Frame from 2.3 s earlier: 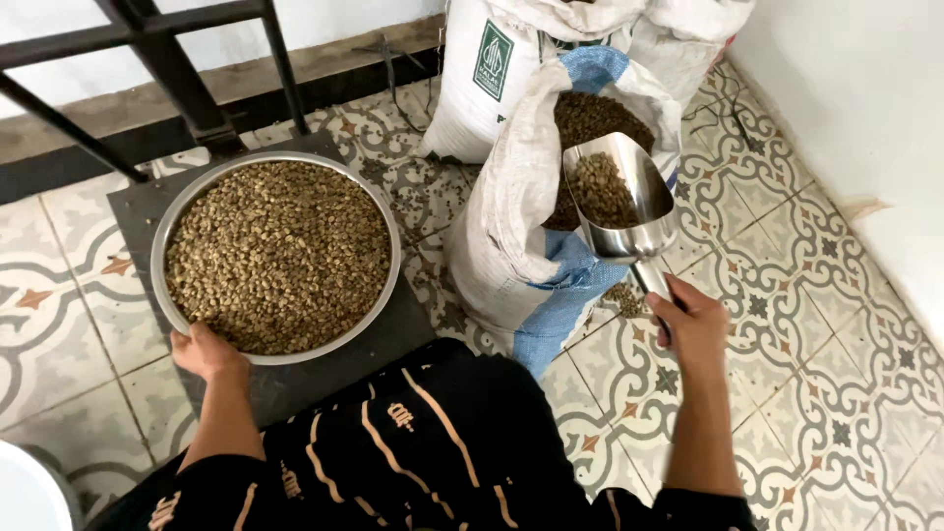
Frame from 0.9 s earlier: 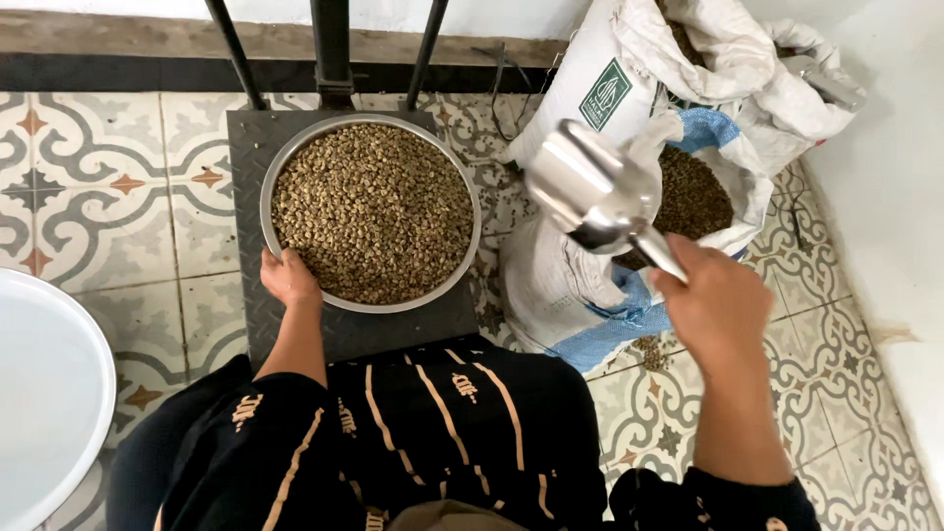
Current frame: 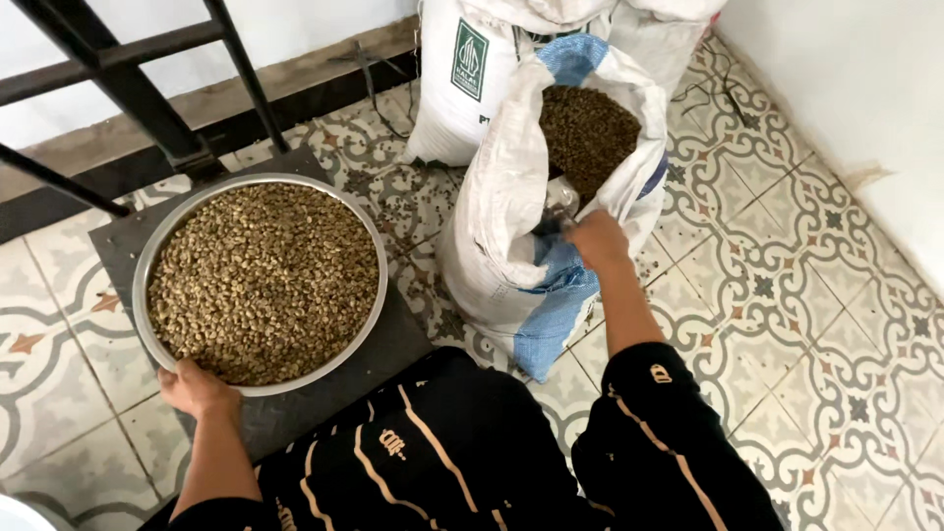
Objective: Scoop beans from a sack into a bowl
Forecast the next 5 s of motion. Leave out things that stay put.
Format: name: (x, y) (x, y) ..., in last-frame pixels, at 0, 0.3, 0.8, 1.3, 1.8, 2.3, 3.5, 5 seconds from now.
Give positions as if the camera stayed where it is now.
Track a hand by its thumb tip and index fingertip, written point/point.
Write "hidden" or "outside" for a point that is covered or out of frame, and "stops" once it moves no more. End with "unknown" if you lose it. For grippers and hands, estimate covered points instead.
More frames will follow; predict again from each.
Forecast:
metal scoop: (558, 205) (565, 212) (604, 221) (379, 277) (285, 253) (579, 161) (583, 188) (330, 191)
left hand: (189, 365)/(180, 358) (191, 366)/(185, 371) (198, 346)/(195, 348) (206, 347)/(205, 348) (197, 351)/(195, 347) (189, 359)/(186, 371) (190, 354)/(173, 349) (195, 351)/(189, 344)
right hand: (566, 238)/(578, 246) (567, 259)/(576, 261) (638, 310)/(650, 286) (460, 319)/(459, 283) (373, 289)/(363, 245) (624, 245)/(640, 218) (589, 259)/(595, 250) (427, 253)/(425, 207)

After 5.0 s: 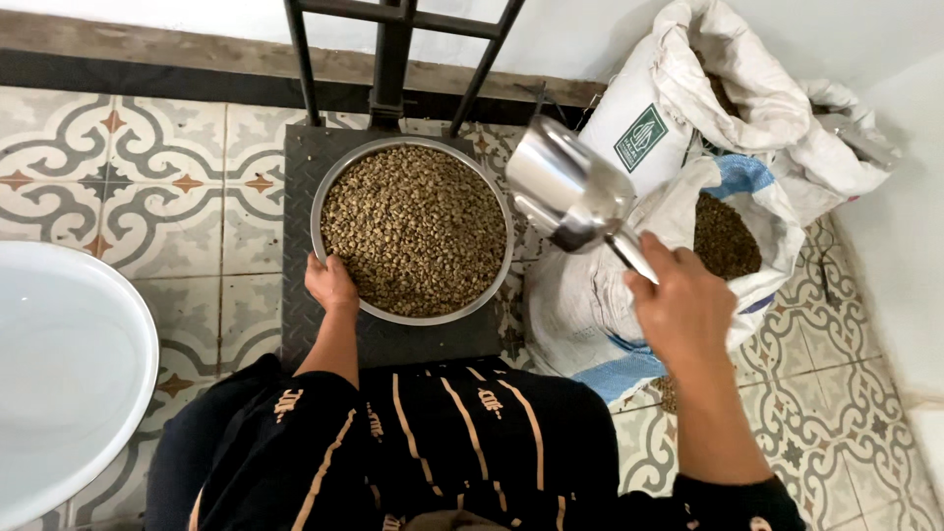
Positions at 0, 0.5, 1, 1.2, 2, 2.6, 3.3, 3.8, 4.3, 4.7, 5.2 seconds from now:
metal scoop: (575, 192) (763, 303) (697, 286) (690, 290) (687, 278) (508, 230) (761, 238) (703, 295) (699, 291) (768, 298) (566, 254)
left hand: (331, 259)/(326, 251) (320, 264)/(321, 261) (322, 262)/(316, 263) (327, 266)/(323, 261) (324, 256)/(319, 251) (329, 258)/(327, 259) (321, 258)/(321, 265) (327, 263)/(325, 258) (327, 262)/(320, 262) (324, 255)/(306, 244) (328, 252)/(325, 251)
right hand: (630, 273)/(644, 238) (785, 364)/(791, 373) (674, 314)/(674, 330) (666, 324)/(663, 323) (727, 372)/(736, 346) (562, 287)/(568, 259) (765, 339)/(775, 336) (703, 335)/(697, 337) (677, 328)/(673, 326) (758, 386)/(770, 373) (621, 321)/(631, 295)

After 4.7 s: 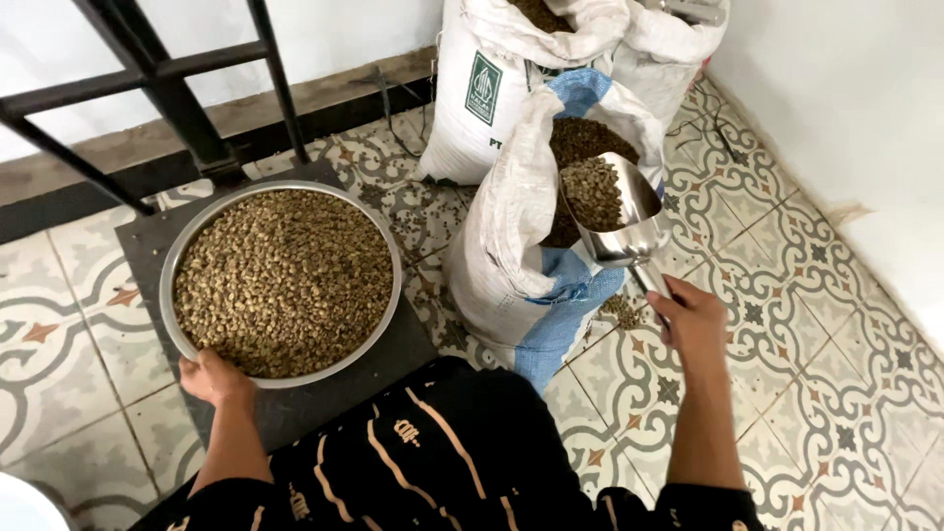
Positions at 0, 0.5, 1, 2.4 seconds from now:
metal scoop: (618, 217) (402, 264) (269, 243) (562, 233)
left hand: (206, 351)/(184, 347) (215, 343)/(213, 343) (214, 340)/(214, 341) (192, 352)/(181, 354)
right hand: (649, 299)/(657, 281) (491, 301)/(495, 270) (378, 274)/(368, 231) (415, 240)/(411, 233)

